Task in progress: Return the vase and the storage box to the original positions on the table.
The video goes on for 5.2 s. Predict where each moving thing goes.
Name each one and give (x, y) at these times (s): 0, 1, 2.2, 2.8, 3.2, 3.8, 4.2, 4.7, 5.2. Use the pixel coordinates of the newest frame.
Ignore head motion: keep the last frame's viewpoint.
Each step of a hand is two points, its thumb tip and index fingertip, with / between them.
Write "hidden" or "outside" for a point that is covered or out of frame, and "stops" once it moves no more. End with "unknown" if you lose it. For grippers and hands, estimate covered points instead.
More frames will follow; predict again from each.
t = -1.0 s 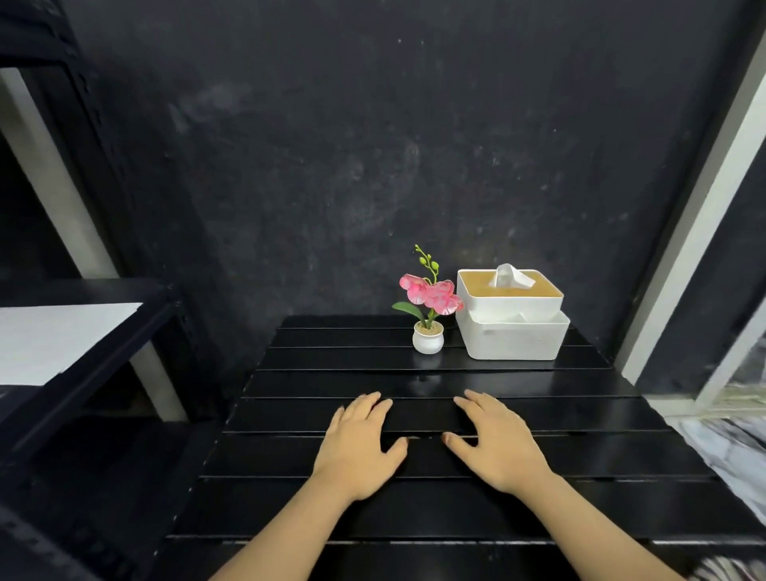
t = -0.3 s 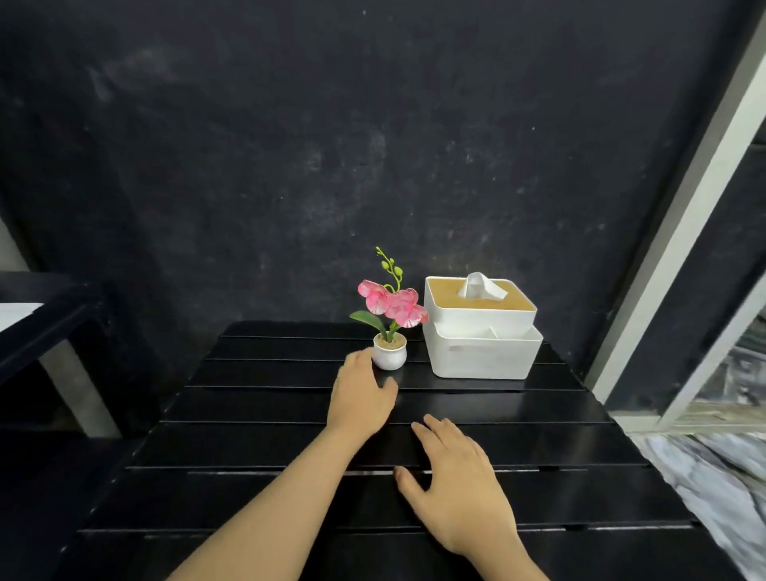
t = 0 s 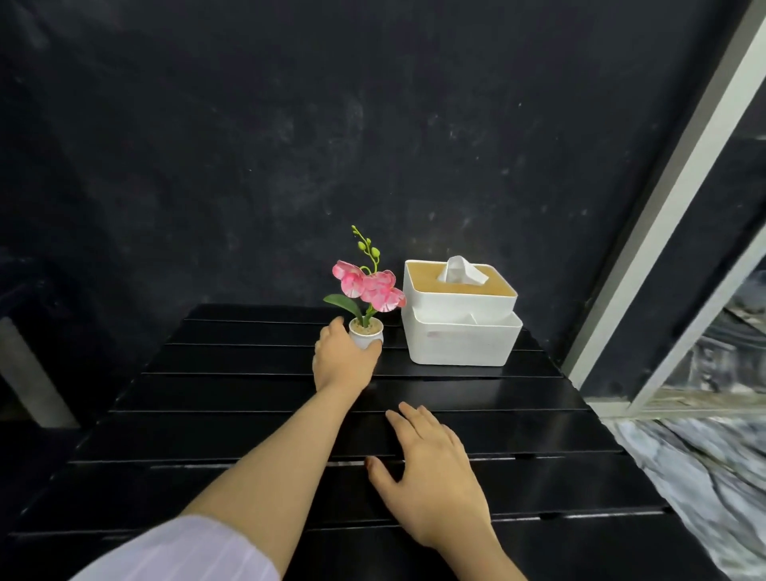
small white vase with pink orchid: (366, 311) (344, 346) (302, 393) stops
white tissue storage box with wooden lid: (461, 314) (461, 314) (461, 314) (461, 314) (461, 314) (461, 314) (461, 314) (462, 314) (475, 342)
left hand: (378, 340)/(341, 319) (361, 377)/(336, 360) (326, 418)/(289, 415) (327, 423)/(286, 410) (310, 465)/(264, 423) (443, 458)/(394, 385) (468, 345)/(425, 296) (458, 331)/(422, 283) (465, 362)/(428, 307)
right hand: (370, 448)/(386, 395) (370, 448)/(388, 398) (367, 450)/(385, 402) (368, 451)/(385, 402) (375, 458)/(386, 407) (513, 445)/(516, 385) (506, 352)/(522, 309) (487, 332)/(514, 288) (500, 370)/(537, 318)

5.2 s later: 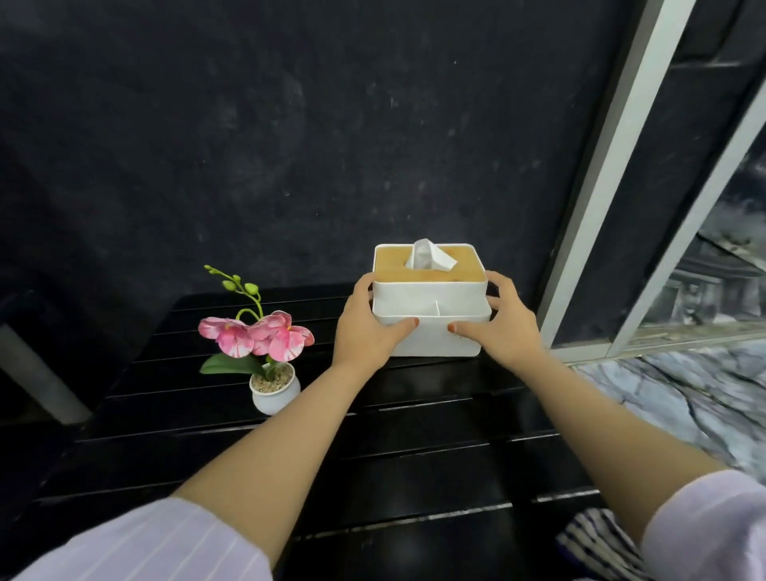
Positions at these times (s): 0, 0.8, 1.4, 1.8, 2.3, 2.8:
white tissue storage box with wooden lid: (430, 300) (421, 375) (422, 381) (412, 367) (400, 341) (397, 333)
left hand: (418, 318)/(382, 272) (391, 415)/(356, 337) (385, 416)/(356, 336) (378, 405)/(343, 334) (380, 375)/(341, 318) (377, 370)/(337, 313)
right hand: (448, 322)/(482, 271) (427, 424)/(485, 353) (444, 434)/(484, 351) (440, 412)/(474, 329) (437, 376)/(458, 302) (435, 366)/(454, 297)

